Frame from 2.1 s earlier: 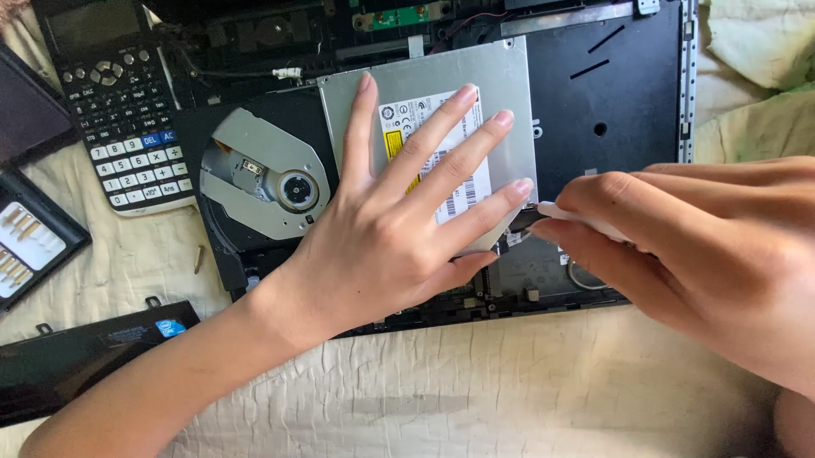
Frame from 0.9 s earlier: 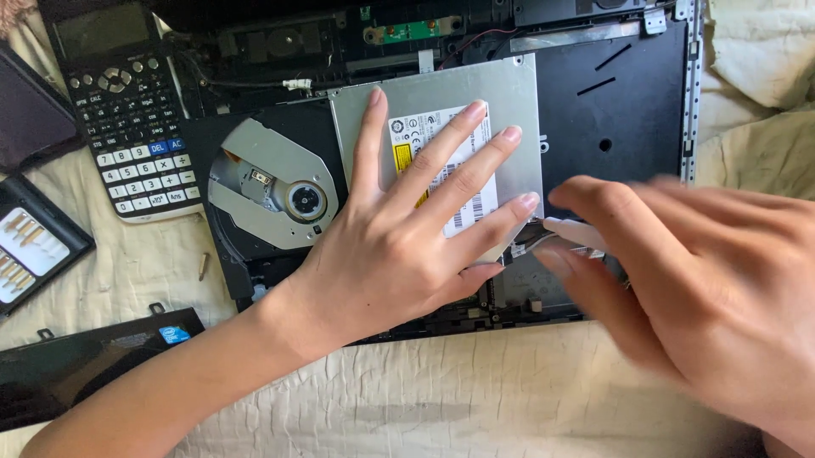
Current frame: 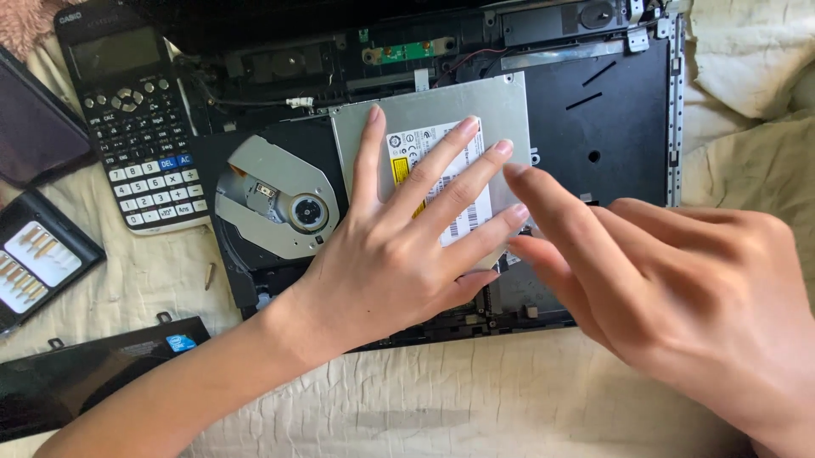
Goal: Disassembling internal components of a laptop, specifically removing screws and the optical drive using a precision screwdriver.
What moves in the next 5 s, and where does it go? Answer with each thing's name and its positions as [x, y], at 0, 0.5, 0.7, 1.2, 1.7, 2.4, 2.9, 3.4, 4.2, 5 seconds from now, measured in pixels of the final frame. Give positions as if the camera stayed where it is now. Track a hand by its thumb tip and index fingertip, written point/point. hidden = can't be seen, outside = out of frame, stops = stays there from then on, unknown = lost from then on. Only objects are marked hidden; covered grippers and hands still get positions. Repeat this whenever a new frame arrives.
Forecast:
white precision screwdriver: [558, 239] [551, 238] [554, 237] [562, 233] [577, 238] [558, 238] [584, 246] [538, 230] [536, 226] [567, 250]
left hand: [509, 259]/[515, 211] [513, 266]/[516, 210] [497, 261]/[516, 211] [508, 257]/[517, 210] [509, 260]/[516, 211] [509, 263]/[515, 213] [502, 251]/[511, 209] [502, 250]/[514, 208] [500, 251]/[510, 208] [495, 270]/[518, 218]
right hand: [520, 242]/[513, 167] [539, 249]/[550, 219] [576, 228]/[553, 216] [535, 237]/[558, 214] [530, 230]/[556, 182] [543, 255]/[557, 232] [563, 229]/[571, 248] [574, 236]/[559, 244] [555, 226]/[579, 269] [557, 246]/[559, 263]

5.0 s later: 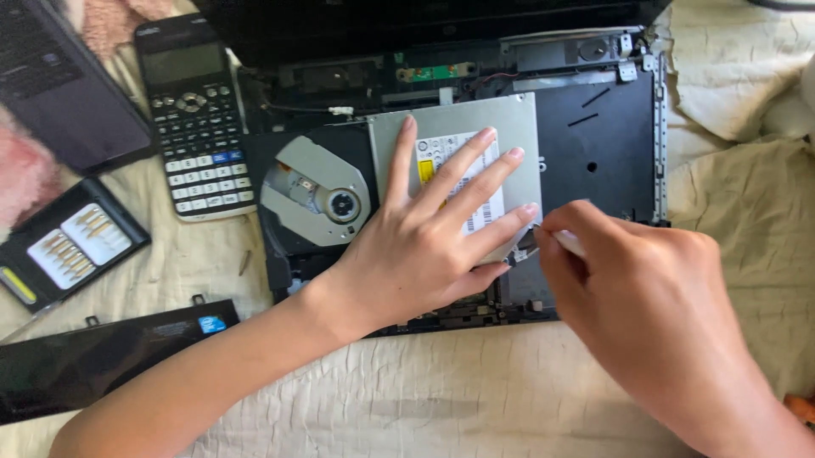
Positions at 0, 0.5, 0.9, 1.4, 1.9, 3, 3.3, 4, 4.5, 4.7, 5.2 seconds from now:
white precision screwdriver: [569, 242] [578, 194] [556, 182] [560, 187] [557, 189] hidden hidden hidden hidden [487, 19] [493, 65]
left hand: [506, 261]/[527, 213] [454, 163]/[444, 128] [305, 84]/[304, 50] [340, 84]/[332, 81] [343, 71]/[334, 77] [211, 88]/outside [182, 71]/outside [223, 102]/outside unknown
right hand: [560, 239]/[562, 253] [552, 178]/[542, 180] [525, 174]/[523, 184] [522, 182]/[516, 190] [519, 184]/[516, 196] unknown

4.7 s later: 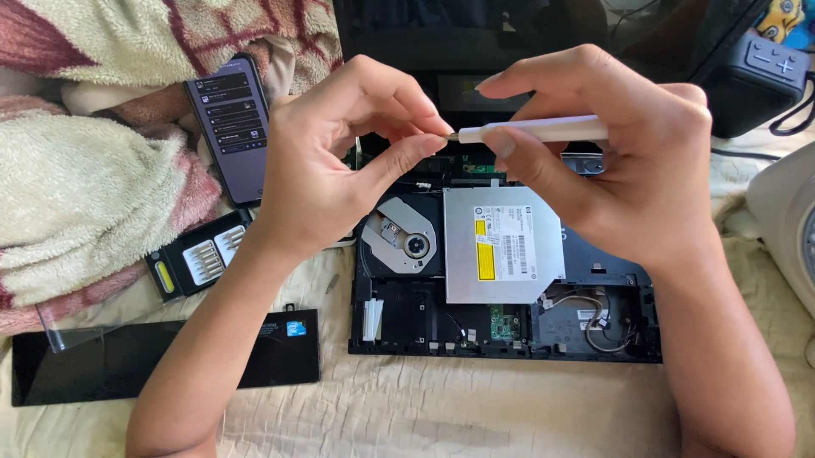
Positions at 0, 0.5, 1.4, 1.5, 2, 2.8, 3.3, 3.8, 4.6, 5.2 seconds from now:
white precision screwdriver: [535, 130] [537, 141] [538, 147] [537, 147] [536, 146] [533, 142] [535, 143] [534, 145] [554, 171] [548, 172]
left hand: [446, 138]/[431, 117] [439, 134]/[410, 115] [436, 128]/[403, 109] [436, 128]/[406, 111] [438, 125]/[411, 113] [435, 124]/[417, 112] [436, 131]/[419, 117] [444, 148]/[407, 109] [444, 170]/[390, 125] [451, 167]/[403, 125]
right hand: [489, 128]/[496, 99] [492, 135]/[499, 112] [502, 125]/[504, 115] [502, 125]/[503, 117] [496, 127]/[500, 115] [493, 124]/[498, 108] [492, 126]/[497, 112] [490, 129]/[497, 112] [499, 158]/[515, 130] [499, 158]/[512, 127]

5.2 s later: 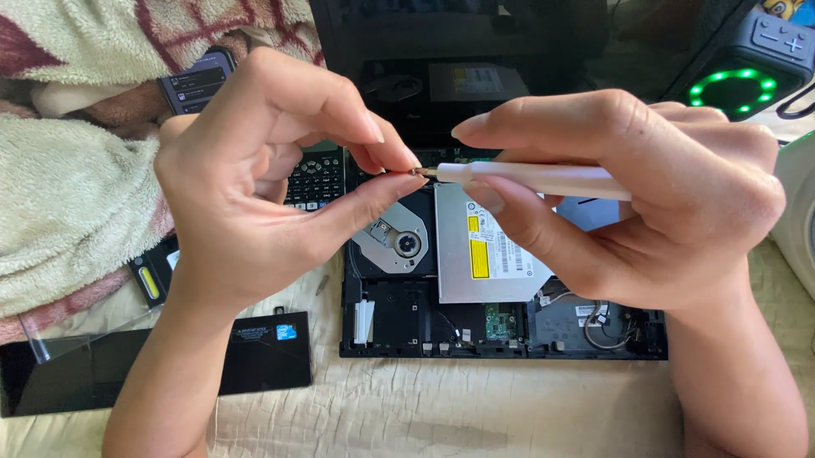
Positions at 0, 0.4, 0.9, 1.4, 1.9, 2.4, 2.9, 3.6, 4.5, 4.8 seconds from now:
white precision screwdriver: [532, 178] [535, 180] [533, 166] [537, 154] [526, 155] [528, 149] [528, 149] [532, 136] [531, 141] [535, 143]
tiny silver screw: [415, 170] [414, 171] [412, 164] [411, 169] [403, 166] [413, 172] [409, 168] [408, 151] [406, 158] [407, 159]
left hand: [426, 174]/[368, 131] [425, 175]/[369, 131] [420, 162]/[361, 144] [421, 174]/[351, 145] [400, 165]/[348, 181] [405, 170]/[358, 189] [403, 162]/[362, 179] [415, 139]/[400, 130] [414, 140]/[395, 137] [411, 139]/[399, 122]
right hand: [478, 163]/[492, 129] [479, 163]/[496, 130] [477, 148]/[489, 119] [470, 141]/[486, 111] [468, 152]/[481, 125] [470, 139]/[483, 119] [471, 143]/[481, 126] [480, 135]/[491, 125] [483, 138]/[494, 134] [485, 140]/[499, 139]

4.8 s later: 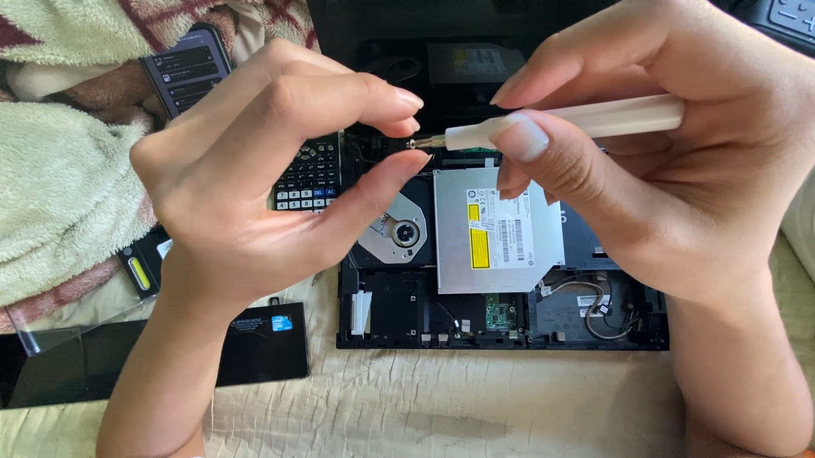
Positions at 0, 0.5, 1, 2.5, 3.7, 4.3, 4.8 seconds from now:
white precision screwdriver: [553, 126] [550, 128] [550, 122] [561, 108] [469, 143] [457, 140] [453, 144]
tiny silver screw: [411, 144] [411, 147] hidden [432, 131] hidden hidden hidden
left hand: [417, 121]/[404, 102] [421, 124]/[407, 129] [420, 115]/[395, 133] [444, 119]/[424, 109] [469, 173]/[455, 156] [456, 168]/[448, 154] [455, 172]/[448, 159]
right hand: [497, 123]/[512, 121] [497, 119]/[509, 121] [505, 117]/[518, 126] [515, 85]/[528, 87] [447, 165]/[461, 157] [456, 149]/[459, 149] [453, 147]/[459, 152]

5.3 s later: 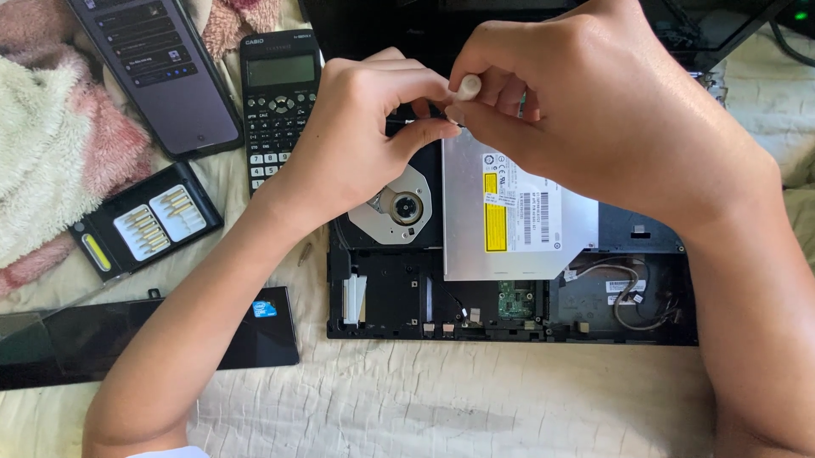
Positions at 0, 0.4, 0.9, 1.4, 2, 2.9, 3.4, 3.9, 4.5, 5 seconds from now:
white precision screwdriver: [466, 90] [466, 93] [469, 88] [460, 101] [452, 94] [441, 84] hidden hidden hidden hidden
left hand: [464, 127]/[454, 111] [464, 128]/[454, 112] [476, 132]/[454, 104] [445, 119]/[454, 126] [455, 114]/[457, 106] [451, 115]/[469, 119] [471, 134]/[447, 101] [451, 125]/[471, 103] [455, 125]/[466, 113] [454, 130]/[443, 112]
right hand: [466, 90]/[477, 101] [461, 98]/[475, 101] [435, 81]/[511, 104] [472, 92]/[481, 107] [396, 56]/[481, 121] [409, 82]/[468, 74] [415, 82]/[488, 87] [484, 83]/[500, 108] [507, 97]/[497, 124] [473, 110]/[456, 109]

